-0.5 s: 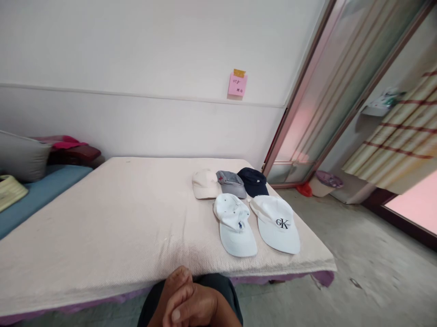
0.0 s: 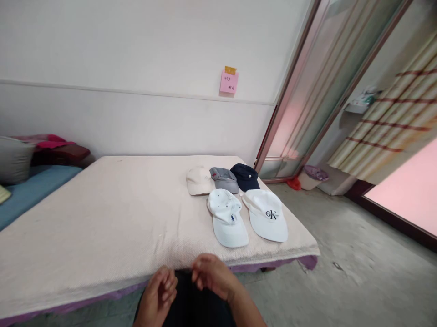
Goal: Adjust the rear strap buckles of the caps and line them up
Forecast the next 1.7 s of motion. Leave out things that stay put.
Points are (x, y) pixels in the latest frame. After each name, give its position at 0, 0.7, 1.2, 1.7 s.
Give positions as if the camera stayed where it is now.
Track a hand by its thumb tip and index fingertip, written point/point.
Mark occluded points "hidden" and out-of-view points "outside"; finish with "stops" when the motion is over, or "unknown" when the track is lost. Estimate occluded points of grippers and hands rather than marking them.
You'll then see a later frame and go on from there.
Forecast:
pale blue Polo cap: (227, 216) (211, 225) (175, 248) (184, 235)
left hand: (170, 269)/(168, 286) (174, 262)/(181, 266) (139, 228)/(142, 219) (173, 206)/(176, 200)
right hand: (196, 263)/(194, 266) (227, 248)/(231, 259) (204, 279)/(203, 288) (199, 254)/(201, 262)

